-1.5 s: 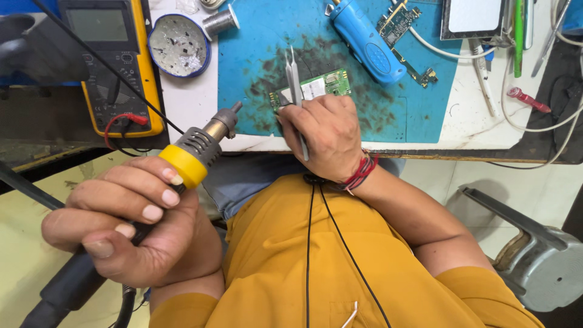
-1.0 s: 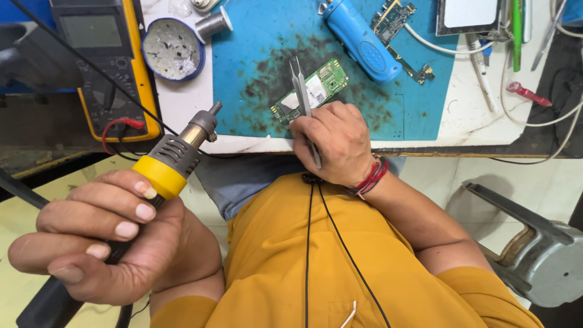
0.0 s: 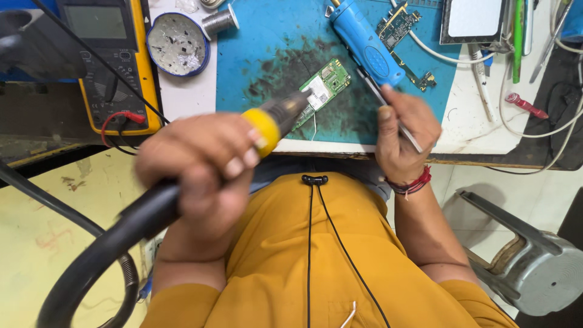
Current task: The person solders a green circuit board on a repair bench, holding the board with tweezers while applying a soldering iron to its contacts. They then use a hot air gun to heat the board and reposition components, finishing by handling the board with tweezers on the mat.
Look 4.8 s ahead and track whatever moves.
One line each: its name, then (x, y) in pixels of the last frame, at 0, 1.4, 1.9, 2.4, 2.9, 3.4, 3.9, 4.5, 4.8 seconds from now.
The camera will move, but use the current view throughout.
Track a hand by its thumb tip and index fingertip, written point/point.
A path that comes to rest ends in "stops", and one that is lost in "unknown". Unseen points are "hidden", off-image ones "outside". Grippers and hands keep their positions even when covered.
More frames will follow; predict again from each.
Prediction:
hot air gun with yellow collar: (255, 133) (302, 75) (301, 76) (302, 76) (301, 73) (304, 69) stops
metal tweezers: (386, 108) (364, 125) (363, 126) (362, 128) (362, 126) (362, 125) (364, 123) (363, 123) (367, 121)
blue plastic handheld tool: (366, 44) (426, 13) stops
left hand: (198, 179)/(207, 177) (337, 29)/(316, 62) (335, 31)/(314, 63) (336, 31)/(315, 63) (336, 28)/(316, 59) (341, 25)/(319, 63) stops
right hand: (383, 106)/(387, 87) (355, 130)/(361, 121) (354, 132)/(360, 123) (356, 135)/(358, 124) (356, 135)/(358, 124) (359, 135)/(358, 123) (358, 131)/(360, 120) (359, 130)/(361, 119) (361, 127)/(365, 118)

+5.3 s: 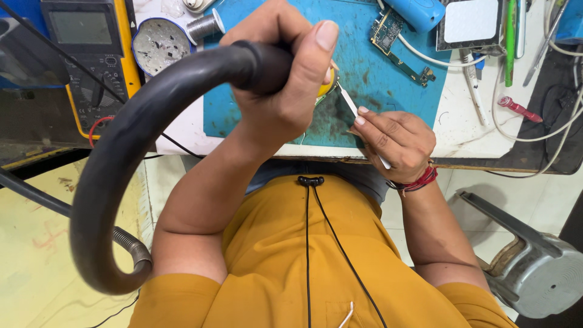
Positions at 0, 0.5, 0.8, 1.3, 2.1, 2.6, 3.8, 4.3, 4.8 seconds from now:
hot air gun with yellow collar: (293, 75) (257, 119) (243, 136) (233, 147) (212, 154) (209, 150) (16, 46) stops
metal tweezers: (361, 122) (364, 118) (369, 114) (372, 109) (415, 97) (387, 117) (366, 125) (349, 138) (347, 138)
green circuit board: (328, 92) (328, 92) (328, 92) (328, 92) (328, 92) (328, 92) (328, 92) (303, 94) (304, 94)
left hand: (326, 27)/(307, 62) (220, 132)/(217, 151) (211, 151)/(212, 163) (206, 170)/(211, 174) (161, 189)/(173, 183) (84, 245)/(154, 183) (271, 125)/(253, 108) (302, 122)/(283, 81) (303, 121)/(288, 78)
right hand: (360, 132)/(357, 119) (365, 133)/(360, 118) (367, 124)/(365, 112) (373, 119)/(370, 106) (405, 93)/(413, 78) (381, 109)/(386, 100) (361, 125)/(364, 113) (341, 135)/(343, 128) (339, 137)/(337, 128)

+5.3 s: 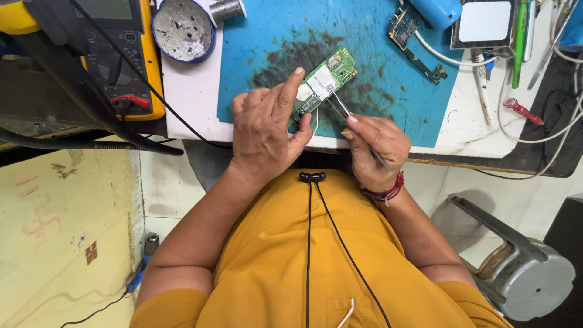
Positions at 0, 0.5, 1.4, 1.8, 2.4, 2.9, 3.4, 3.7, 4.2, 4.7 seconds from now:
metal tweezers: (357, 128) (369, 127) (356, 141) (361, 138) (360, 140) (379, 129) (336, 122) (339, 123) (339, 98) (480, 47)
white label sticker: (322, 82) (322, 82) (322, 82) (322, 82) (322, 82) (322, 82) (322, 82) (326, 86) (331, 84) (457, 15)
left hand: (307, 118)/(299, 69) (305, 118)/(296, 72) (307, 118)/(300, 84) (307, 119)/(301, 85) (308, 118)/(302, 85) (307, 122)/(303, 88) (310, 121)/(305, 86) (313, 119)/(309, 84) (315, 118)/(311, 86) (313, 116)/(303, 86)
right hand: (344, 131)/(350, 120) (356, 125)/(365, 108) (343, 139)/(347, 130) (353, 128)/(355, 121) (345, 135)/(351, 126) (369, 121)/(372, 114) (333, 119)/(316, 94) (336, 111)/(320, 96) (358, 89)/(355, 84) (480, 35)/(473, 12)

